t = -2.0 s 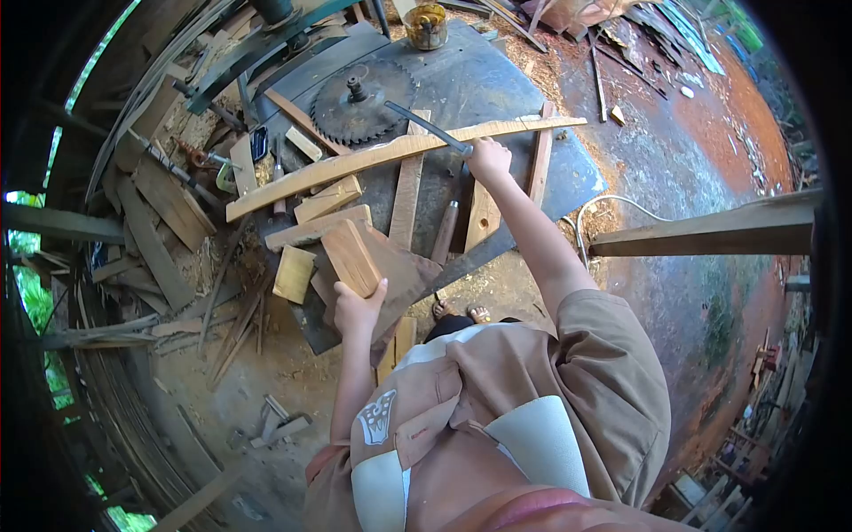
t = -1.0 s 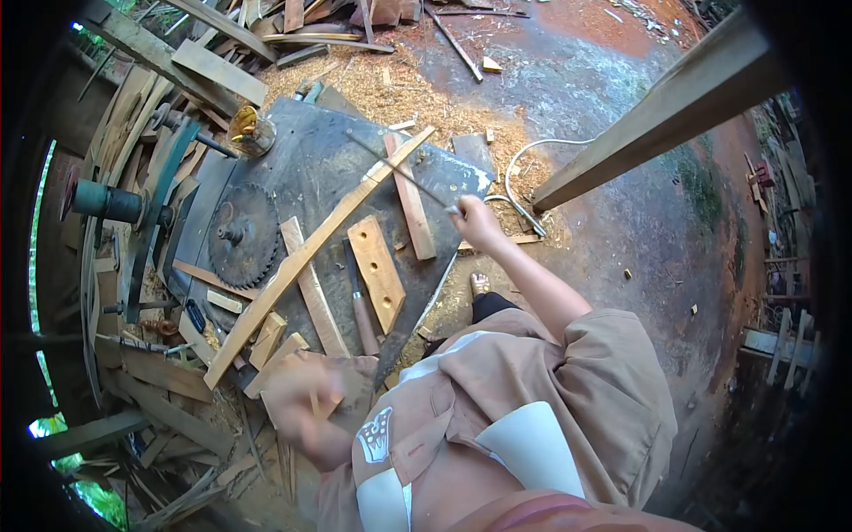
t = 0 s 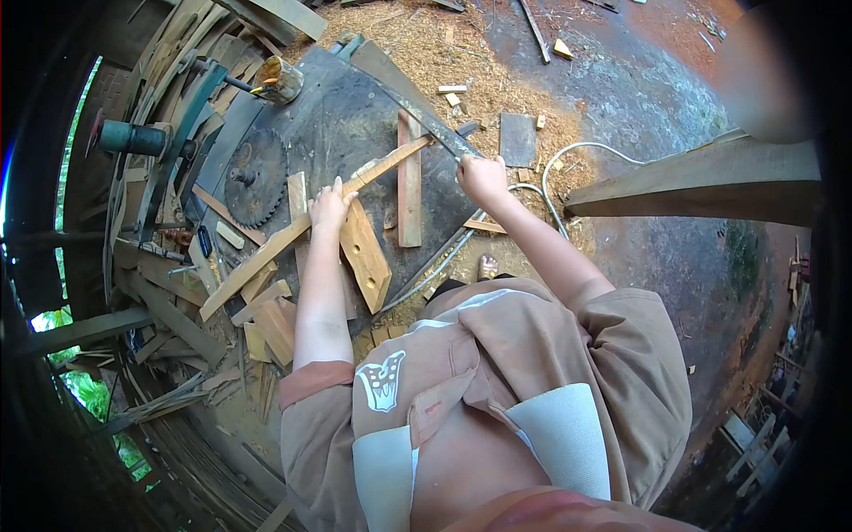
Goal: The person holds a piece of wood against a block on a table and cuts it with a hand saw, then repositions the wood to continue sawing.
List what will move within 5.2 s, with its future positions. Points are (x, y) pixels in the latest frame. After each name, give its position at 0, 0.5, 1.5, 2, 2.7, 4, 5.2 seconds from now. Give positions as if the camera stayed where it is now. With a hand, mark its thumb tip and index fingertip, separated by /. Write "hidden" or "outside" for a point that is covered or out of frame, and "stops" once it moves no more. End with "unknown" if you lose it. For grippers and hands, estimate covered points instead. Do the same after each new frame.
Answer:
thin metal hand saw: (429, 126) (428, 124) (429, 133) (420, 121) (439, 145) (424, 121) (424, 130)
left hand: (356, 193)/(336, 179) (404, 449)/(457, 412) outside/(409, 506) (263, 409)/(306, 373) (396, 170)/(373, 168) (395, 170)/(377, 175) (398, 176)/(378, 178)
right hand: (460, 170)/(467, 172) (465, 177)/(464, 178) (461, 179)/(464, 181) (453, 171)/(452, 171) (472, 204)/(477, 209) (447, 175)/(453, 178) (450, 181)/(453, 183)

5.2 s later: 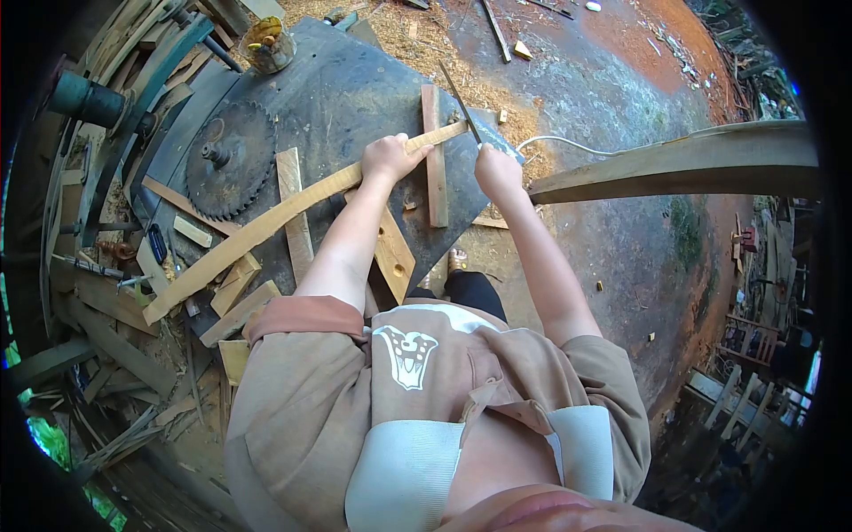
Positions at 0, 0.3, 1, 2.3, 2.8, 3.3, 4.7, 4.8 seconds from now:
thin metal hand saw: (462, 105) (479, 143) (466, 114) (465, 113) (479, 145) (461, 103) (472, 128) (477, 135)
right hand: (488, 158)/(488, 160) (505, 207)/(507, 209) (493, 178)/(494, 179) (491, 172)/(493, 174) (499, 211)/(505, 213) (486, 161)/(487, 160) (497, 198)/(501, 200) (503, 203)/(507, 204)

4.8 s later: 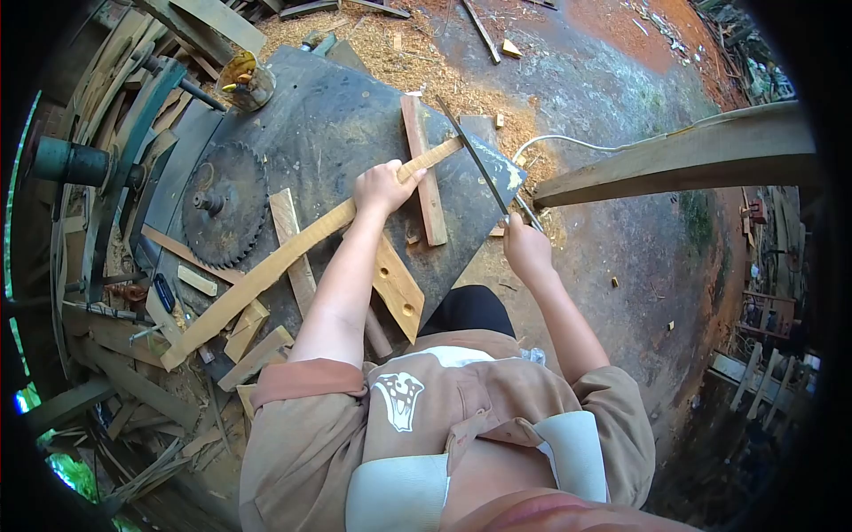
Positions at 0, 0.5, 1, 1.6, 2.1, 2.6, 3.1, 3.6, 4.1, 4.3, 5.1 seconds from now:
thin metal hand saw: (474, 157) (446, 105) (469, 152) (471, 158) (454, 128) (472, 156) (452, 121) (441, 104) (463, 142) (451, 122) (444, 104)
right hand: (508, 228)/(513, 229) (477, 172)/(479, 170) (505, 221)/(507, 221) (502, 232)/(505, 232) (487, 186)/(489, 189) (505, 229)/(508, 229) (485, 179)/(488, 181) (475, 165)/(474, 163) (495, 210)/(497, 209) (483, 179)/(488, 180) (472, 163)/(476, 166)

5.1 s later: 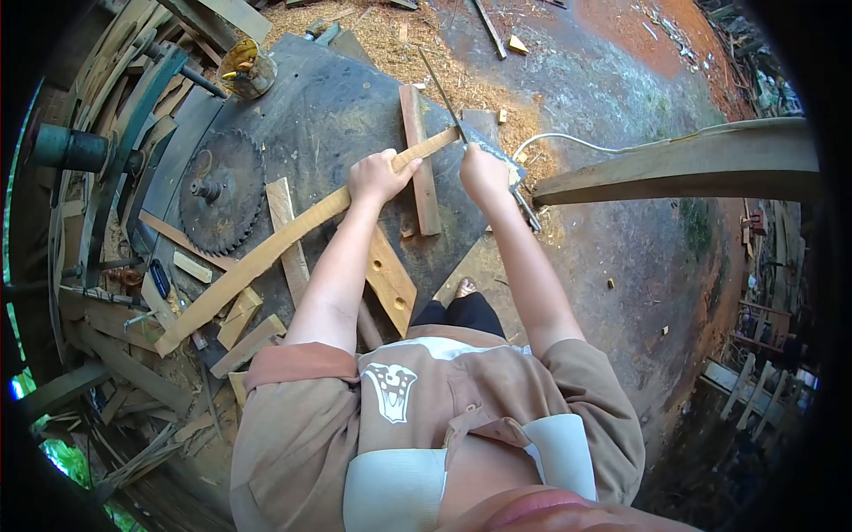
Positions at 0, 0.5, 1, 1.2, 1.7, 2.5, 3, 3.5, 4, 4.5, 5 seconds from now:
thin metal hand saw: (445, 98) (475, 156) (452, 115) (473, 157) (444, 99) (444, 103) (452, 115) (468, 147) (470, 148) (476, 164) (481, 178)
reddish rectangular wooden bar: (421, 160) (421, 160) (421, 160) (421, 160) (421, 160) (421, 160) (421, 160) (421, 160) (421, 160) (426, 194) (428, 213)
left hand: (420, 162)/(397, 167) (423, 164)/(395, 169) (424, 168)/(394, 167) (424, 167)/(393, 168) (423, 164)/(394, 168) (421, 163)/(393, 168) (422, 162)/(392, 167) (423, 161)/(393, 167) (412, 101)/(398, 69) (418, 140)/(405, 114) (451, 161)/(431, 148)
right hand: (470, 159)/(474, 162) (506, 225)/(510, 227) (485, 181)/(485, 181) (505, 228)/(509, 228) (469, 157)/(474, 160) (480, 164)/(481, 162) (484, 184)/(487, 182) (498, 221)/(502, 219) (500, 220)/(502, 220) (495, 235)/(503, 238) (494, 236)/(503, 242)

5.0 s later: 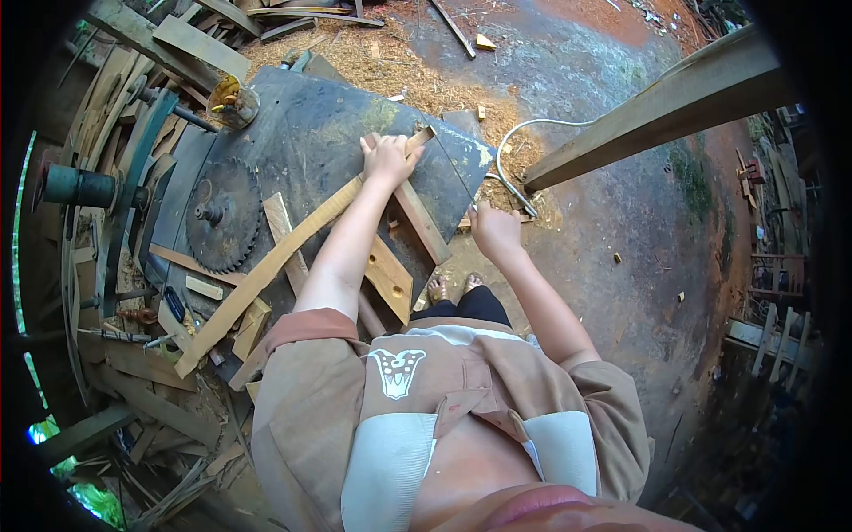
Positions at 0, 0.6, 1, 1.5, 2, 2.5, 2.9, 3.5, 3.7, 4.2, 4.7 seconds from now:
thin metal hand saw: (450, 160) (425, 119) (425, 119) (445, 149) (420, 115) (440, 143) (412, 107) (438, 140) (420, 116) (446, 152) (429, 127)
right hand: (472, 211)/(483, 216) (458, 177)/(464, 183) (460, 178)/(464, 183) (483, 209)/(490, 210) (457, 167)/(463, 171) (481, 199)/(487, 203) (451, 156)/(453, 158) (477, 200)/(485, 204) (457, 171)/(462, 174) (480, 215)/(486, 217) (464, 183)/(468, 188)

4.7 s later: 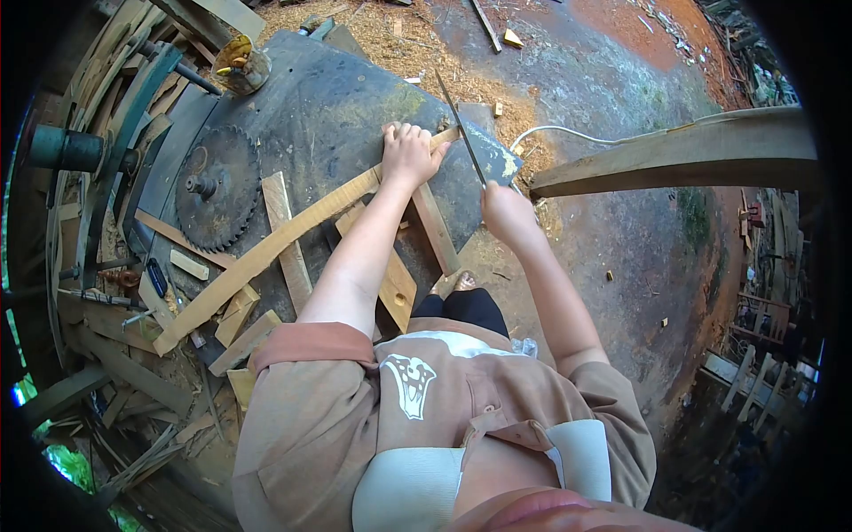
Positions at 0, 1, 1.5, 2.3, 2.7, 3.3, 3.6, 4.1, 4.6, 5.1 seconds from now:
thin metal hand saw: (461, 128) (477, 159) (447, 105) (475, 156) (447, 104) (477, 161) (445, 101) (480, 167) (450, 110) (486, 170)
right hand: (489, 196)/(491, 200) (510, 233)/(516, 238) (480, 164)/(484, 169) (507, 225)/(515, 233) (477, 163)/(480, 169) (508, 234)/(516, 239) (480, 160)/(481, 164) (510, 236)/(515, 237) (481, 167)/(486, 175) (517, 241)/(524, 243)

